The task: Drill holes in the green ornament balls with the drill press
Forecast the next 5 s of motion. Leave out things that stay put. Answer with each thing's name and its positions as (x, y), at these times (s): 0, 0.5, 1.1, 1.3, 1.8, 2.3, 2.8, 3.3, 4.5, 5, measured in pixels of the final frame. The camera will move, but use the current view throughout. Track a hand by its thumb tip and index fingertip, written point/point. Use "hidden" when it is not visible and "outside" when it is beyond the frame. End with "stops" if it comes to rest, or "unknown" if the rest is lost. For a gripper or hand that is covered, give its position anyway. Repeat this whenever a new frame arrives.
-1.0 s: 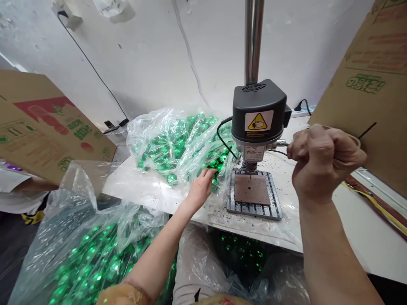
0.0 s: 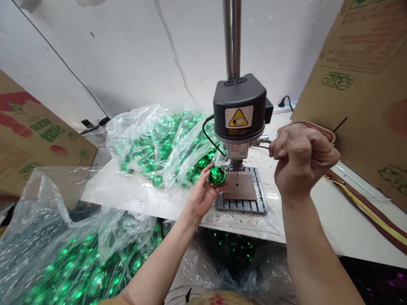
green ornament ball: (218, 175) (230, 174) (237, 177) (236, 177) (239, 180) (239, 180) (240, 180) (240, 180) (249, 252) hidden
left hand: (210, 167)/(213, 163) (234, 175)/(228, 166) (242, 184)/(234, 171) (242, 183)/(233, 171) (244, 186)/(237, 173) (244, 185)/(237, 173) (244, 185)/(237, 173) (245, 186)/(237, 173) (256, 271)/(260, 255) (212, 170)/(214, 165)
right hand: (289, 130)/(286, 159) (292, 129)/(287, 158) (290, 131)/(290, 159) (293, 116)/(291, 152) (284, 95)/(289, 129) (286, 128)/(288, 161) (284, 143)/(297, 171) (280, 153)/(291, 176) (290, 113)/(292, 146) (289, 115)/(288, 147)

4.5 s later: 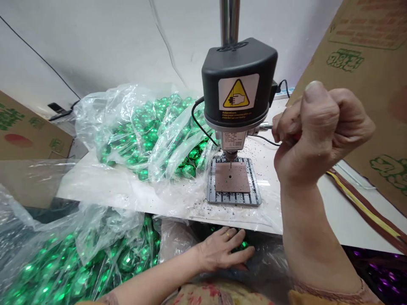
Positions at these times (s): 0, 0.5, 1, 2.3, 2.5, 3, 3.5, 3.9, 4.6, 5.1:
drill press feed lever: (270, 127) (270, 127) (272, 126) (275, 125) (274, 128) (270, 132) (271, 135) (272, 129) (271, 128) (271, 124)
green ornament ball: hidden (199, 157) (212, 164) (231, 172) (232, 172) (232, 172) (232, 173) (232, 172) (235, 238) hidden
left hand: (247, 262)/(250, 247) (203, 162)/(205, 157) (204, 156)/(211, 152) (236, 179)/(230, 163) (236, 179)/(230, 163) (237, 180)/(230, 163) (236, 179)/(230, 163) (237, 178)/(230, 163) (231, 250)/(242, 245) (199, 159)/(202, 148)
right hand: (310, 88)/(305, 137) (309, 90)/(299, 137) (310, 93)/(302, 138) (306, 86)/(307, 139) (303, 109)/(301, 153) (292, 134)/(298, 163) (286, 147)/(296, 172) (299, 115)/(302, 156) (313, 79)/(311, 128) (312, 81)/(307, 131)

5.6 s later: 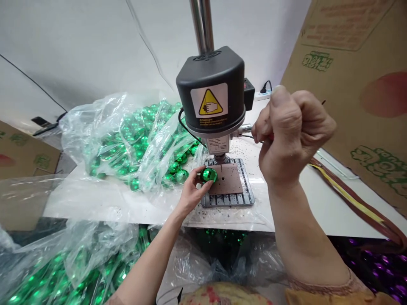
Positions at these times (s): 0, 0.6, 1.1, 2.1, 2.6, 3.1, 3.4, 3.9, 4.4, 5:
green ornament ball: (209, 175) (220, 174) (223, 175) (224, 175) (224, 175) (246, 250) (234, 243) hidden hidden hidden
green ornament ball: (182, 176) (182, 176) (182, 176) (182, 176) (182, 176) (182, 176) (182, 176) (183, 177) (207, 172) (219, 171)
left hand: (213, 180)/(207, 167) (224, 179)/(218, 166) (228, 180)/(221, 166) (229, 181)/(222, 167) (229, 181)/(222, 168) (243, 252)/(247, 242) (235, 258)/(242, 250) (190, 176)/(186, 174) (207, 171)/(207, 162) (223, 177)/(217, 162)
right hand: (273, 90)/(279, 137) (275, 88)/(277, 134) (270, 79)/(283, 130) (265, 140)/(278, 168) (263, 146)/(277, 172) (270, 82)/(280, 129) (271, 82)/(281, 128) (273, 87)/(281, 133) (272, 90)/(281, 136) (275, 92)/(276, 137)

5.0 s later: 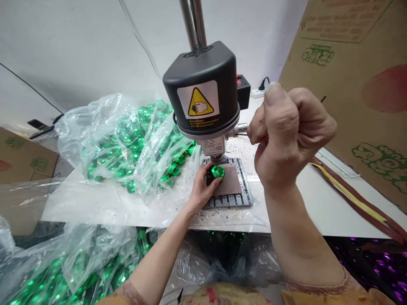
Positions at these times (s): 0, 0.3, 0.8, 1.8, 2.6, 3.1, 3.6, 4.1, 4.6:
green ornament ball: hidden hidden hidden hidden hidden hidden (171, 163) (202, 171) (216, 171)
right hand: (269, 90)/(272, 139) (268, 99)/(267, 139) (263, 75)/(278, 130) (262, 141)/(276, 170) (262, 94)/(274, 141) (268, 65)/(276, 116) (267, 73)/(273, 124) (266, 77)/(273, 129) (266, 78)/(272, 132)

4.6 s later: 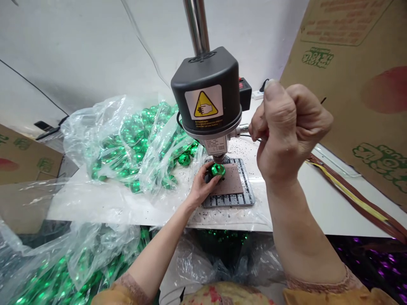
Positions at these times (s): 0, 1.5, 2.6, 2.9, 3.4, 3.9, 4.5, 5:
green ornament ball: (218, 170) (223, 176) (219, 182) (237, 242) hidden hidden hidden hidden
green ornament ball: (184, 159) (184, 159) (184, 159) (184, 159) (182, 157) (208, 171) (220, 169) (223, 170)
left hand: (220, 175)/(215, 162) (228, 183)/(221, 168) (225, 191)/(217, 177) (240, 262)/(247, 253) (187, 160)/(188, 154) (206, 170)/(201, 163) (223, 174)/(216, 162) (226, 176)/(218, 167)
right hand: (266, 82)/(273, 131) (266, 131)/(277, 164) (264, 71)/(273, 129) (265, 78)/(274, 129) (264, 82)/(271, 133) (266, 84)/(272, 135) (272, 90)/(267, 132) (268, 89)/(272, 134)

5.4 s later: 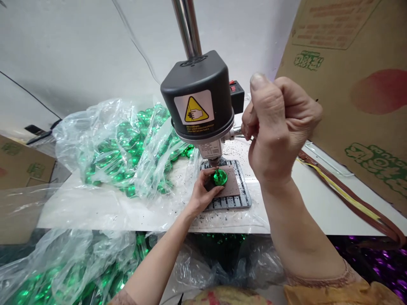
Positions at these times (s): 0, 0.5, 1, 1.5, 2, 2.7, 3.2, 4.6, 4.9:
drill press feed lever: (240, 131) (241, 135) (241, 138) (244, 140) (238, 134) (237, 134) (239, 133) stops
green ornament ball: hidden hidden hidden hidden hidden (179, 155) (189, 150) (219, 178) (219, 177)
left hand: (225, 185)/(216, 172) (224, 185)/(216, 172) (224, 186)/(215, 171) (224, 186)/(215, 172) (222, 185)/(213, 173) (197, 189)/(202, 184) (193, 156)/(192, 148) (225, 184)/(216, 171) (225, 184)/(216, 170)
right hand: (254, 68)/(265, 125) (259, 122)/(268, 161) (256, 139)/(270, 169) (253, 149)/(269, 174) (252, 90)/(264, 140) (254, 87)/(266, 136) (256, 91)/(266, 138) (259, 99)/(264, 140) (259, 117)/(267, 157)

